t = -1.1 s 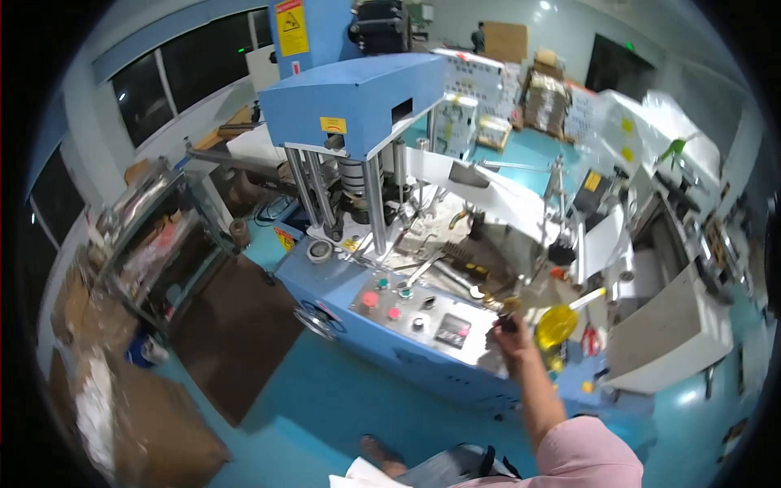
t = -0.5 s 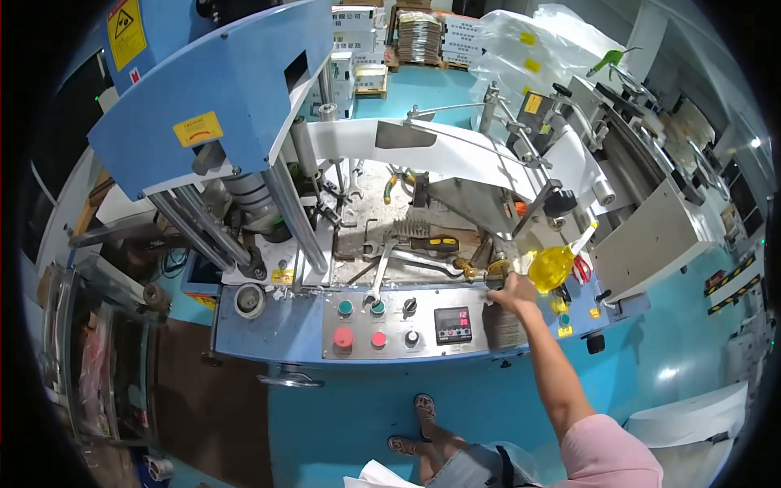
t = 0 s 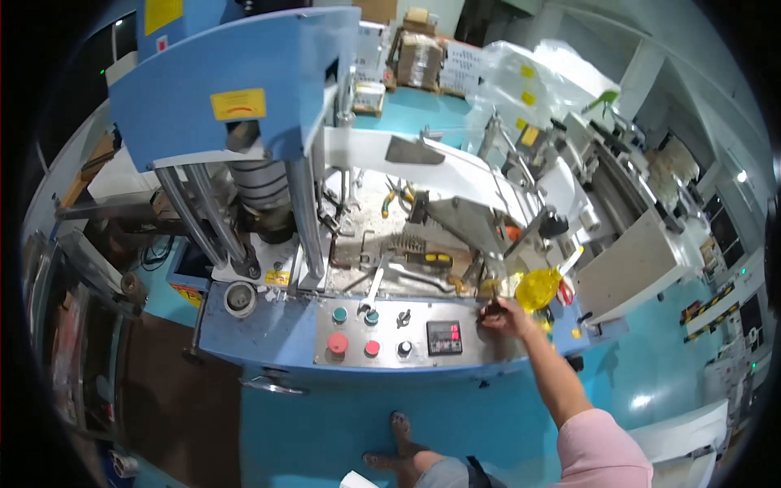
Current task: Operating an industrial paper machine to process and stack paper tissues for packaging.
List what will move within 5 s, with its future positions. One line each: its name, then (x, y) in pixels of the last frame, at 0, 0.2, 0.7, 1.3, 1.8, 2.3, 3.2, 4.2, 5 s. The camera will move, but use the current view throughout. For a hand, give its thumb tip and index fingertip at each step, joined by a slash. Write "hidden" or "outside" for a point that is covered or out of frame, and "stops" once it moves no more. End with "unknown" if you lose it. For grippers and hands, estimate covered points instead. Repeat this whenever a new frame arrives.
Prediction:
stack of white paper tissues: (358, 482) (353, 480) (362, 479) outside outside outside outside (160, 480) hidden
black machine adjustment knob: (492, 311) (492, 308) (491, 309) (493, 307) (496, 308) (496, 309) (497, 310) (371, 452) hidden
left hand: outside outside outside outside outside outside outside outside/(158, 484) unknown
right hand: (504, 298)/(495, 305) (484, 312)/(502, 311) (486, 311)/(506, 306) (487, 301)/(493, 301) (501, 296)/(493, 301) (502, 296)/(494, 298) (490, 304)/(496, 306) outside/(175, 469) unknown

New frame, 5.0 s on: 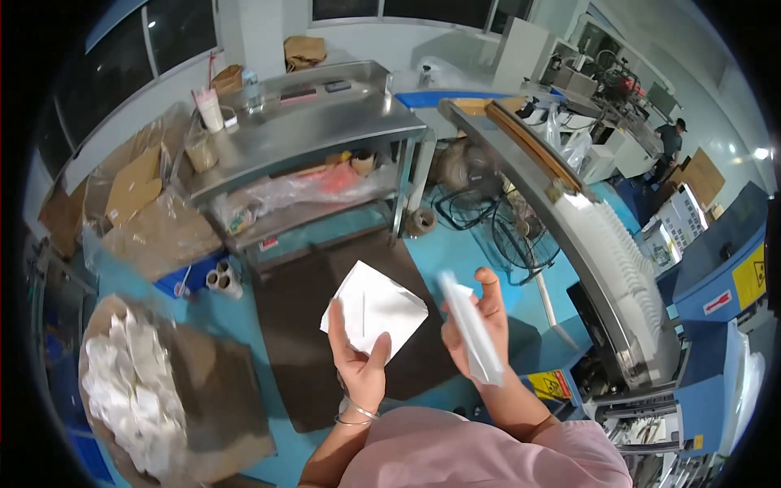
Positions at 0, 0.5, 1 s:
stack of white paper tissues: (373, 309) (354, 165) (383, 120)
left hand: (384, 336)/(341, 303) (337, 175)/(350, 167) (365, 114)/(369, 120)
right hand: (471, 299)/(476, 281) (371, 163)/(377, 150) (389, 118)/(394, 116)

